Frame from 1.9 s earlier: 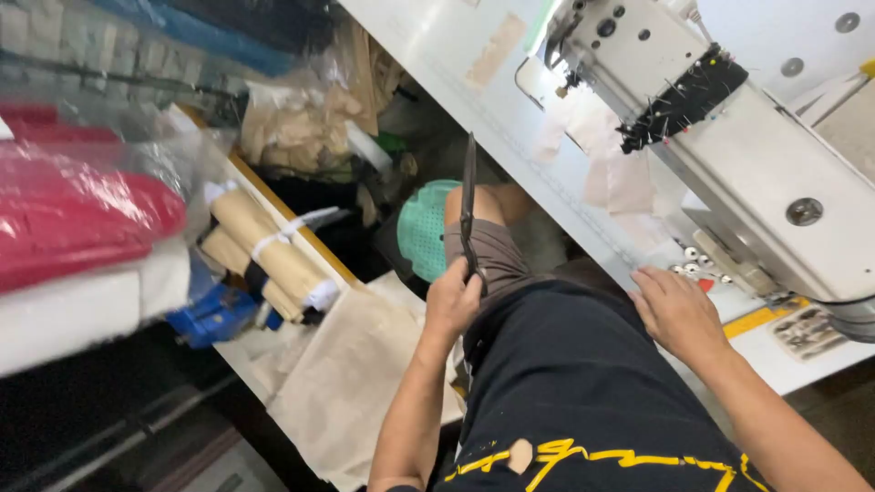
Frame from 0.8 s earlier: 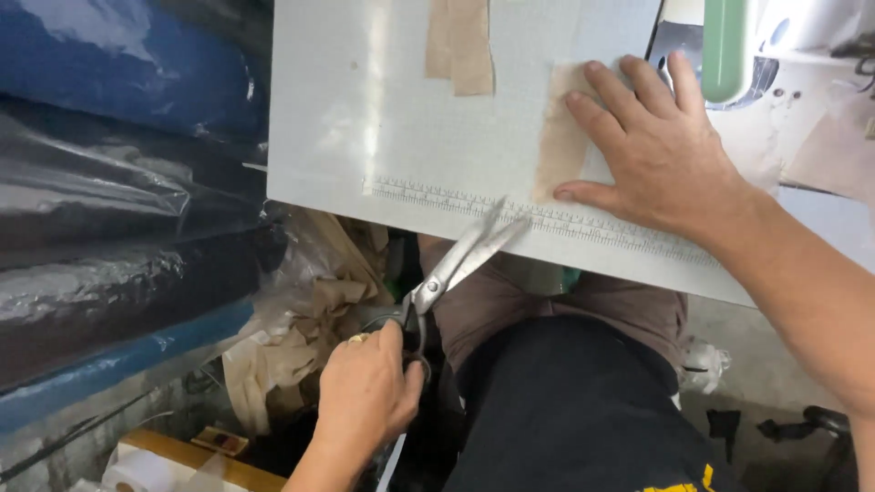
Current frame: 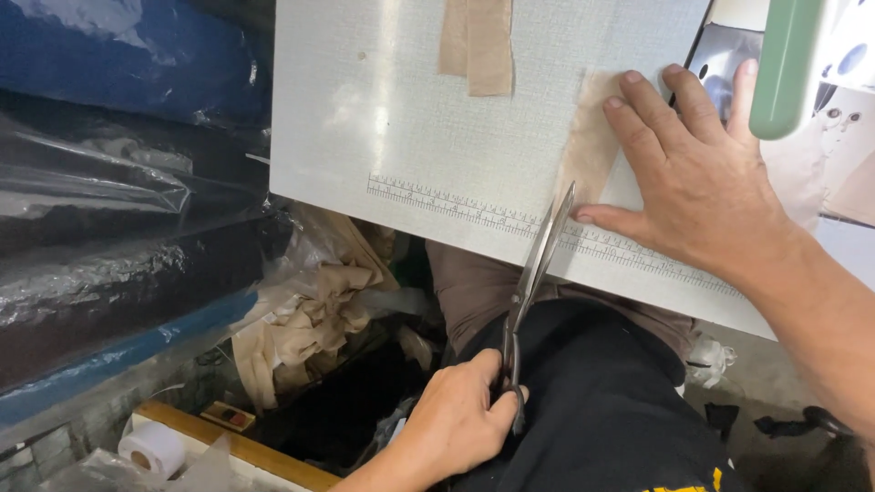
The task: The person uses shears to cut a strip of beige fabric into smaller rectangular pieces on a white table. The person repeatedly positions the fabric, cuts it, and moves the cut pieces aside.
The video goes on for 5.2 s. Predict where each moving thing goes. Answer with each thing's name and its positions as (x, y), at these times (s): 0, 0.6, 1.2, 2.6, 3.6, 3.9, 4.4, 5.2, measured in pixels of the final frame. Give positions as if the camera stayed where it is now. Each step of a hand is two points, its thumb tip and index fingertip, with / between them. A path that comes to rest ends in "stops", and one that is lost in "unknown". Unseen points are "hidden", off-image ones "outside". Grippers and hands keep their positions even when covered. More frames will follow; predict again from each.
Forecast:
large metal shears with black handles: (520, 301) (526, 305) (526, 298) (536, 270) (543, 257) (543, 259) (543, 251) (533, 245)
beige fabric strip: (591, 141) (598, 141) (597, 140) (593, 157) (592, 163) (592, 165) (593, 165) (586, 175)
left hand: (520, 391)/(487, 400) (527, 395)/(521, 395) (528, 386)/(532, 380) (540, 362)/(529, 377) (550, 348)/(550, 360) (549, 350)/(557, 346) (547, 343)/(557, 342) (541, 337)/(554, 328)
right hand: (578, 220)/(617, 105) (579, 223)/(621, 107) (576, 226)/(619, 108) (567, 238)/(606, 125) (567, 246)/(601, 130) (569, 247)/(603, 134) (568, 250)/(599, 135) (573, 253)/(600, 136)

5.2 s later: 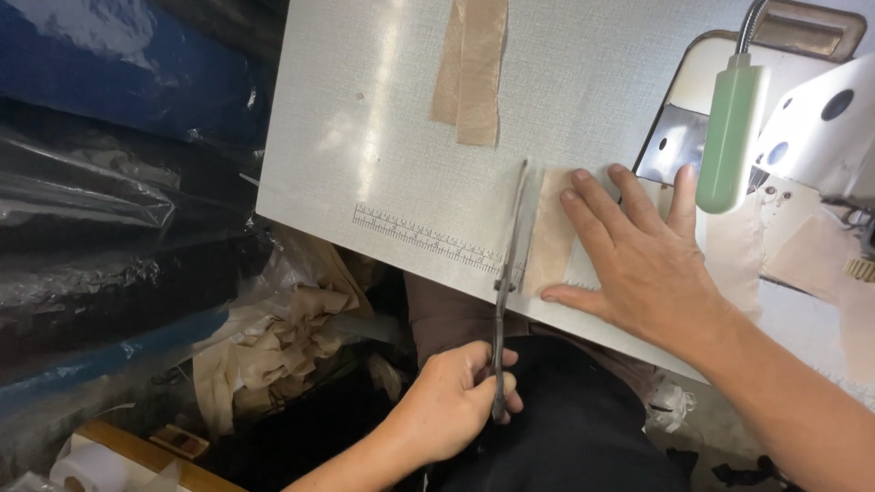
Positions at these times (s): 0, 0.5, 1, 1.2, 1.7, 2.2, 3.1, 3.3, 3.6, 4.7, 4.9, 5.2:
large metal shears with black handles: (505, 287) (393, 359) (445, 356) (407, 344) (451, 387) (491, 359) (500, 350) (500, 351) (503, 343) (512, 323) (511, 325) (516, 316)
beige fabric strip: (552, 232) (533, 232) (548, 226) (545, 238) (547, 226) (557, 217) (559, 224) (558, 227) (556, 232) (551, 239) stops
left hand: (507, 376)/(520, 368) (432, 446)/(444, 417) (441, 437)/(420, 441) (400, 427)/(381, 424) (437, 483)/(439, 475) (485, 446)/(456, 457) (497, 439)/(485, 447) (494, 441)/(492, 452) (499, 432)/(492, 445) (506, 415)/(505, 430) (508, 414)/(503, 432) (509, 406)/(511, 421)
right hand: (541, 297)/(569, 194) (558, 253)/(576, 194) (594, 281)/(558, 247) (573, 253)/(562, 211) (548, 276)/(566, 185) (549, 275)/(580, 190) (546, 277)/(582, 196) (544, 279)/(582, 199) (539, 284)/(579, 206) (534, 291)/(573, 210) (534, 294)/(572, 210) (534, 299)/(572, 210)

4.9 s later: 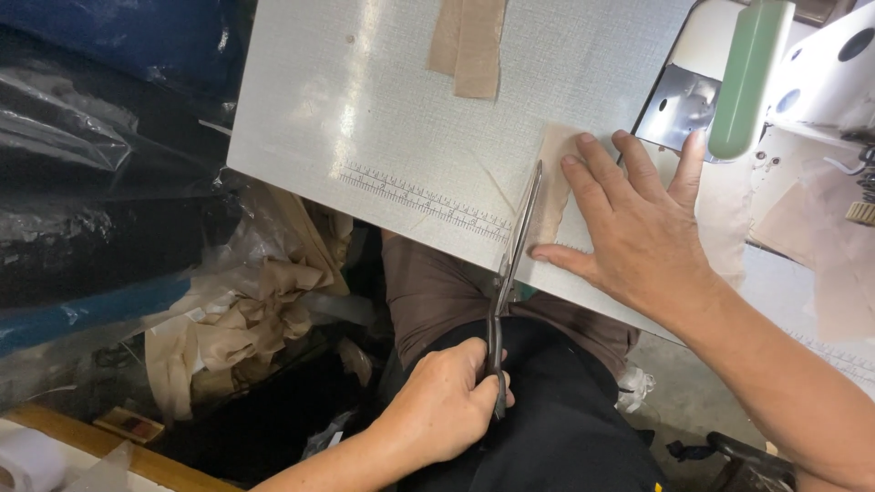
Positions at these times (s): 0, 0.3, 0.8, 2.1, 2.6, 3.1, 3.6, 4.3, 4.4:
large metal shears with black handles: (505, 283) (511, 274) (512, 267) (340, 335) (391, 306) (359, 204) (321, 142) (297, 64) (303, 50)
beige fabric strip: (552, 189) (552, 194) (553, 197) (550, 190) (557, 183) (539, 188) (542, 169) (496, 141) (489, 134)
left hand: (501, 373)/(495, 392) (503, 365)/(503, 381) (507, 355)/(508, 367) (366, 417)/(396, 361) (399, 390)/(427, 362) (366, 297)/(354, 309) (327, 236)/(319, 256) (291, 173)/(282, 183) (288, 155)/(271, 154)
right hand: (530, 252)/(574, 163) (529, 257)/(573, 163) (526, 262)/(571, 165) (554, 250)/(587, 137) (473, 305)/(461, 268) (549, 234)/(556, 192) (556, 220)/(568, 122) (527, 68)/(527, 61) (518, 57)/(519, 71)

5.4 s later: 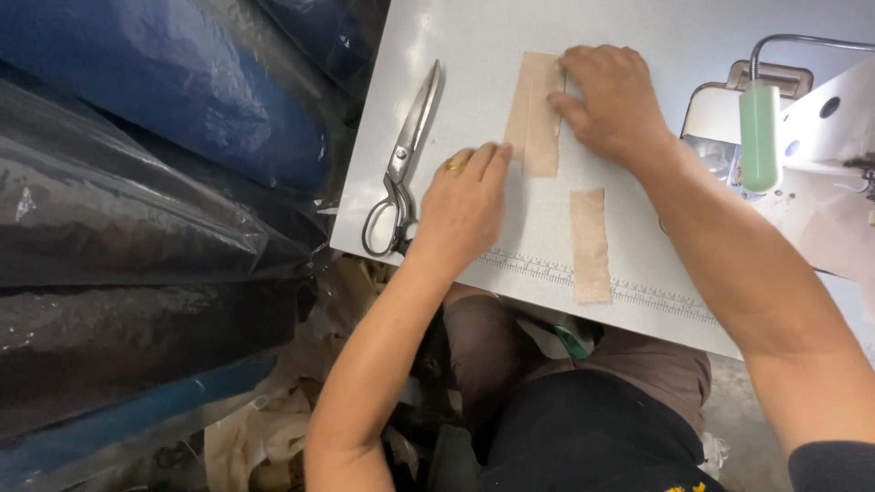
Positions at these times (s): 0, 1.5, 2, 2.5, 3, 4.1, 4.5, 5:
large metal shears with black handles: (401, 157) (401, 157) (401, 157) (401, 152) (394, 181) (545, 356) (551, 352) (551, 354)
beige fabric strip: (774, 263) (774, 263) (678, 237) (613, 231) (633, 229) (622, 208) stops
stack of beige fabric strips: (536, 113) (538, 91) (550, 80) (541, 107) stops
left hand: (484, 183)/(504, 146) (529, 76)/(519, 73) (540, 118)/(538, 116) (427, 213)/(411, 191) (422, 248)/(403, 249) (556, 433)/(528, 439) (564, 428)/(542, 434) (566, 426)/(557, 423)
right hand: (556, 97)/(561, 65) (635, 236)/(636, 223) (702, 305)/(680, 267) (595, 270)/(609, 250) (681, 253)/(680, 237) (606, 267)/(642, 192) stops

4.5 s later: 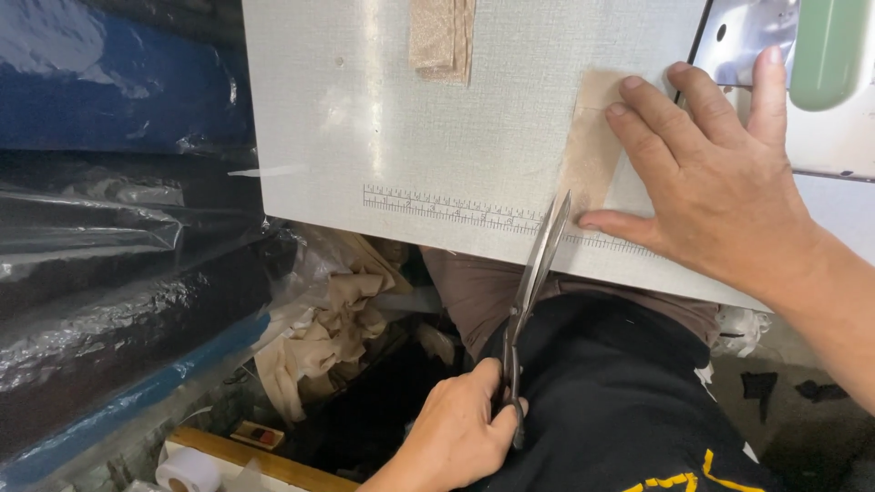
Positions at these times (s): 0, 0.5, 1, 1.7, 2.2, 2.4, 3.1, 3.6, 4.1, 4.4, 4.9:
large metal shears with black handles: (518, 313) (519, 314) (521, 311) (528, 302) (532, 294) (532, 294) (537, 287) (541, 280) (542, 272) (544, 263) (547, 253)
beige fabric strip: (592, 145) (591, 146) (587, 146) (584, 156) (585, 164) (584, 166) (585, 176) (584, 182) (584, 187) stops
left hand: (520, 404)/(497, 410) (520, 405)/(519, 393) (524, 403)/(523, 389) (533, 394)/(528, 390) (539, 388)/(538, 374) (539, 389)/(532, 390) (546, 382)/(535, 397) (550, 377)/(552, 380) (551, 369)/(561, 363) (552, 365)/(560, 363) (557, 352)/(567, 340)
right hand: (570, 227)/(623, 110) (567, 229)/(621, 114) (565, 228)/(621, 117) (563, 238)/(614, 124) (566, 239)/(612, 131) (561, 241)/(612, 132) (565, 249)/(608, 138) (567, 255)/(605, 143) (568, 257)/(602, 150) stops

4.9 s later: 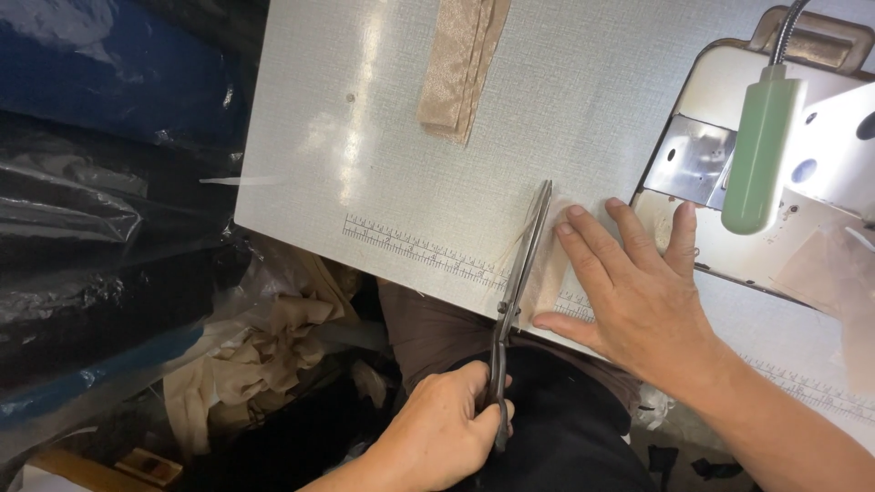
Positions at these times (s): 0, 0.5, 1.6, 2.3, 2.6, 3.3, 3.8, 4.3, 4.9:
large metal shears with black handles: (507, 309) (468, 349) (438, 381) (402, 362) (452, 371) (471, 363) (473, 358) (477, 353) (484, 342)
beige fabric strip: (550, 261) (559, 245) (551, 229) (542, 236) (543, 229) (548, 223) (547, 227) (546, 230) (543, 240)
left hand: (505, 404)/(513, 394) (485, 435)/(497, 427) (436, 478)/(447, 474) (372, 443)/(352, 432) (433, 464)/(408, 462) (460, 456)/(451, 453) (462, 453)/(460, 446) (467, 448)/(458, 453) (477, 438)/(450, 452)
right hand: (529, 318)/(565, 227) (555, 314)/(576, 205) (553, 264)/(557, 240) (539, 276)/(568, 209) (523, 292)/(575, 198) (524, 288)/(580, 200) (526, 291)/(575, 201) (520, 295)/(575, 203) (515, 305)/(568, 211)

